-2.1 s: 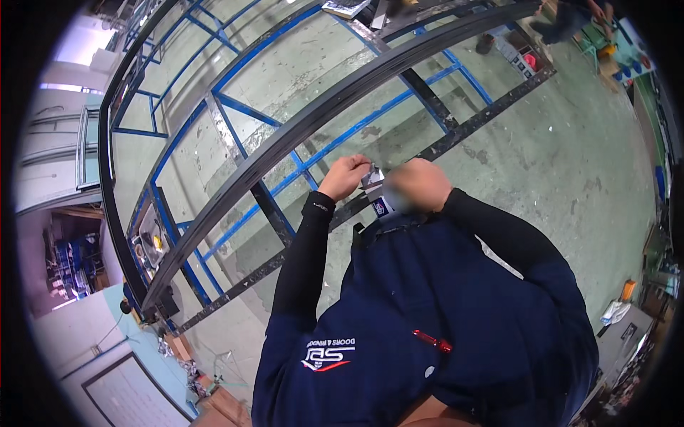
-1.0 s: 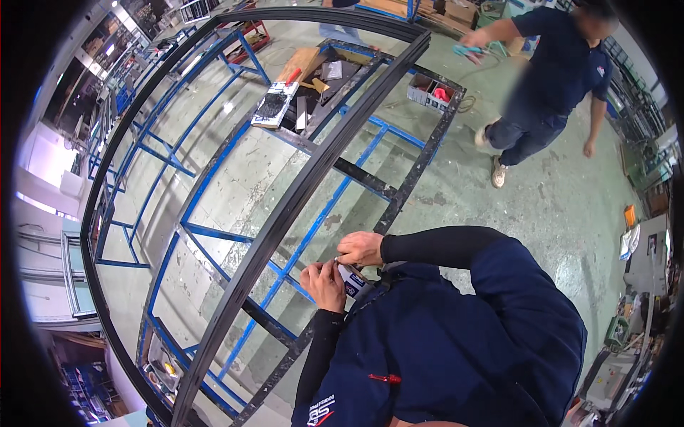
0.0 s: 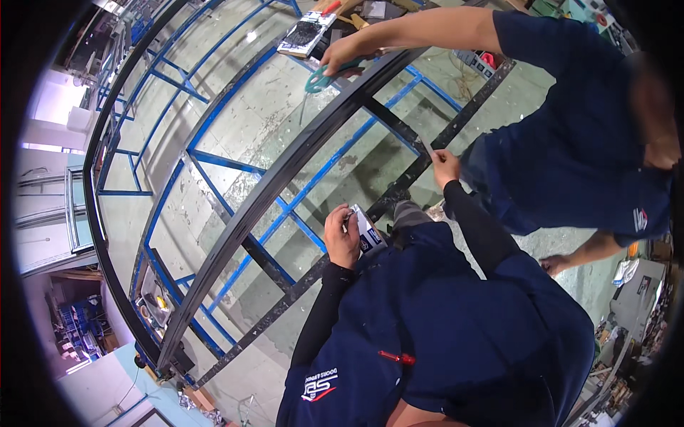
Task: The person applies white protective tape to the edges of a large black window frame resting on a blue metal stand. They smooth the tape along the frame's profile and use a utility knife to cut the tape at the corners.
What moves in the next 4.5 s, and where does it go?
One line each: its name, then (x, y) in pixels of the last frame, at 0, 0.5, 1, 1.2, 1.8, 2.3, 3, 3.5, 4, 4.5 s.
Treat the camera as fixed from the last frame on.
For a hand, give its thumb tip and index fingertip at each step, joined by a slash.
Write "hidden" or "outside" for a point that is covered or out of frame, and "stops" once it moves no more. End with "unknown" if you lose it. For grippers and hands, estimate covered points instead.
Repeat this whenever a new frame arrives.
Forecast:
roll of white printed protective tape: (366, 232) (358, 232) (359, 225) (357, 225) (353, 218) (339, 221) (332, 216) (295, 239) (205, 250) (183, 214)
left hand: (350, 218)/(346, 213) (343, 218)/(337, 213) (289, 266)/(286, 264) (284, 284)/(282, 284) (267, 308)/(271, 309) (334, 236)/(314, 217) (317, 231)/(315, 227) (283, 253)/(278, 251) (180, 250)/(186, 251) (178, 219)/(177, 214)
right hand: (427, 156)/(429, 155) (394, 181)/(398, 184) (361, 244)/(362, 228) (360, 240)/(363, 227) (363, 240)/(360, 220) (359, 253)/(352, 223) (355, 243)/(342, 223) (314, 253)/(304, 237) (219, 263)/(195, 235) (194, 213)/(174, 207)

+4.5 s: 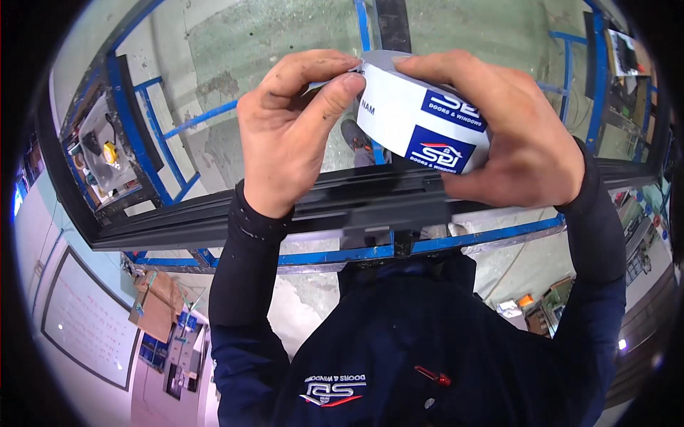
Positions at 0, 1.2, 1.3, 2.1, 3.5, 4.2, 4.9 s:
roll of white printed protective tape: (419, 115) (514, 131) (513, 130) (513, 148) (540, 137) (561, 138) (561, 142)
left hand: (356, 86)/(352, 63) (396, 174)/(399, 168) (396, 177)/(401, 171) (403, 192)/(427, 181) (410, 239)/(441, 185) (451, 236)/(452, 181) (489, 228)/(502, 169)
right hand: (460, 156)/(405, 66) (535, 150)/(507, 114) (532, 150)/(504, 114) (536, 163)/(517, 137) (549, 151)/(541, 136) (535, 131)/(557, 134) (530, 134)/(553, 136)

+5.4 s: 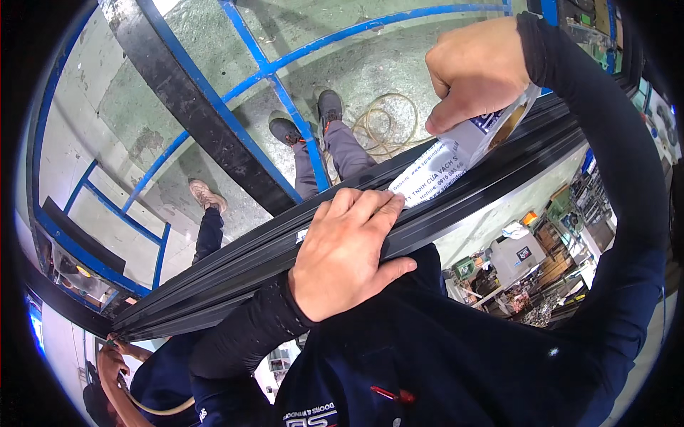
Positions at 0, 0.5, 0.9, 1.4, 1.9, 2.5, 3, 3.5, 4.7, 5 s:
roll of white printed protective tape: (494, 120) (489, 126) (485, 133) (475, 155) (472, 156) (469, 151) (476, 145) (482, 130) (463, 103) (460, 101)
thin dark utility knife blade: hidden hidden hidden hidden hidden hidden hidden hidden (569, 175) (528, 190)
left hand: (407, 269)/(399, 197) (393, 263)/(413, 198) (402, 261)/(421, 194) (339, 288)/(329, 239) (354, 290)/(337, 227) (426, 261)/(415, 198) (421, 245)/(410, 200) (479, 165)/(466, 119) (456, 144)/(458, 119) (462, 141)/(459, 115)
right hand: (435, 125)/(481, 108) (434, 134)/(474, 111) (437, 141)/(471, 119) (443, 148)/(469, 132) (444, 147)/(471, 136) (439, 154)/(458, 139) (439, 155)/(461, 137) (407, 123)/(418, 85) (557, 183)/(556, 169) (549, 197)/(539, 169)

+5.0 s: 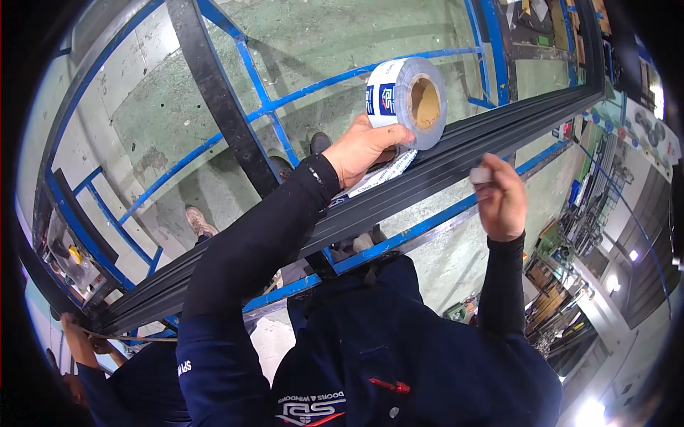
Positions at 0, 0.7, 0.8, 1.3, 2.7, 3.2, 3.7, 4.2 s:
roll of white printed protective tape: (406, 104) (403, 103) (401, 103) (391, 108) (192, 52) (187, 60) stops
thin dark utility knife blade: (481, 175) (411, 161) (411, 161) (409, 164) (481, 84) (480, 88) (474, 89) (472, 87)
left hand: (412, 133)/(412, 120) (416, 145)/(416, 126) (415, 146)/(415, 128) (408, 147)/(404, 130) (220, 91)/(193, 61) (405, 226)/(395, 173) (410, 217)/(397, 166) (413, 205)/(414, 160)
right hand: (501, 177)/(487, 156) (425, 175)/(417, 167) (425, 176)/(416, 167) (428, 182)/(419, 172) (500, 103)/(498, 94) (500, 106)/(498, 98) (495, 105)/(494, 98) (494, 103)/(492, 96)

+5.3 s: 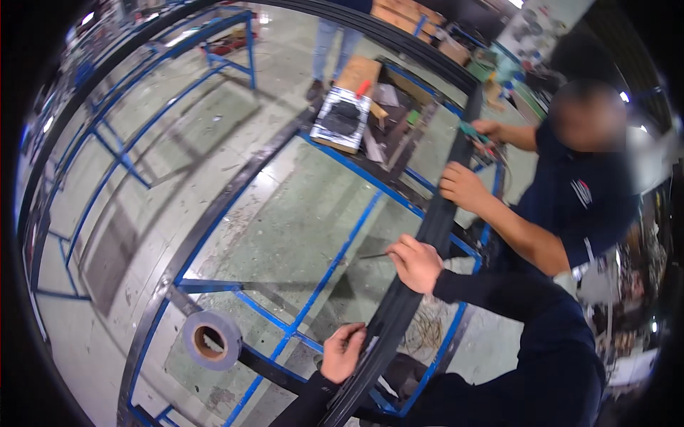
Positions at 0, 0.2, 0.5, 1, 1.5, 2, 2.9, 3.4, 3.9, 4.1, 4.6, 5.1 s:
thin dark utility knife blade: (374, 255) (376, 253) (378, 251) (385, 246) (385, 248) (384, 249) (379, 256) (380, 253) (381, 256) stops
left hand: (365, 338)/(363, 324) (380, 366)/(370, 339) (346, 367)/(339, 341) outside/(335, 405) outside/(331, 413) outside/(333, 414) (386, 383)/(375, 345) (333, 339)/(324, 319) (381, 343)/(385, 335) (387, 344)/(383, 328) (364, 358)/(358, 340) (370, 388)/(367, 365)
right hand: (395, 256)/(391, 253) (393, 259)/(385, 253) (397, 246)/(393, 241) (402, 242)/(398, 238) (404, 243)/(399, 239) (404, 244)/(398, 239) (395, 252)/(391, 248) stops

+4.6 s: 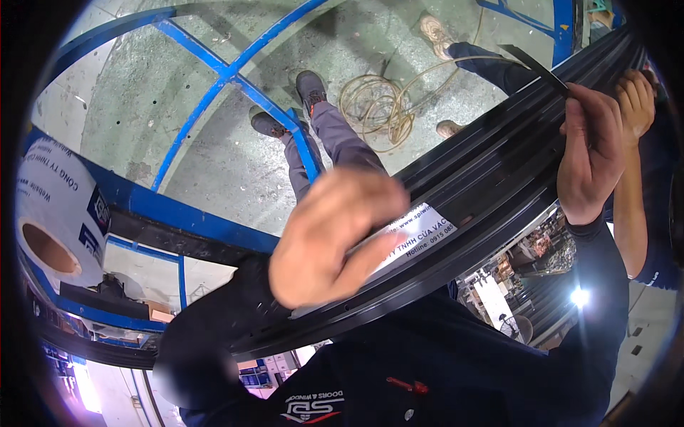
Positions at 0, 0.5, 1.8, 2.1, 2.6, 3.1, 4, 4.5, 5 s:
roll of white printed protective tape: (62, 217) (62, 217) (62, 217) (62, 217) (62, 217) (62, 217) (62, 217) (51, 214) (59, 153)
thin dark utility knife blade: (537, 70) (530, 66) (537, 68) (535, 66) (528, 56) (643, 231) hidden hidden (523, 14)
left hand: (399, 251)/(399, 203) (393, 317)/(391, 257) (395, 286)/(382, 244) (400, 271)/(405, 235) (392, 270)/(414, 207) (153, 357)/(165, 338) (122, 292)/(103, 274) (109, 288)/(76, 278) (110, 198)/(75, 210)
right hand: (570, 97)/(566, 83) (569, 98)/(566, 84) (573, 99)/(569, 83) (569, 95)/(567, 82) (568, 90)/(566, 77) (368, 397)/(354, 369) (423, 376)/(406, 349) (554, 88)/(552, 48) (556, 41)/(548, 34)

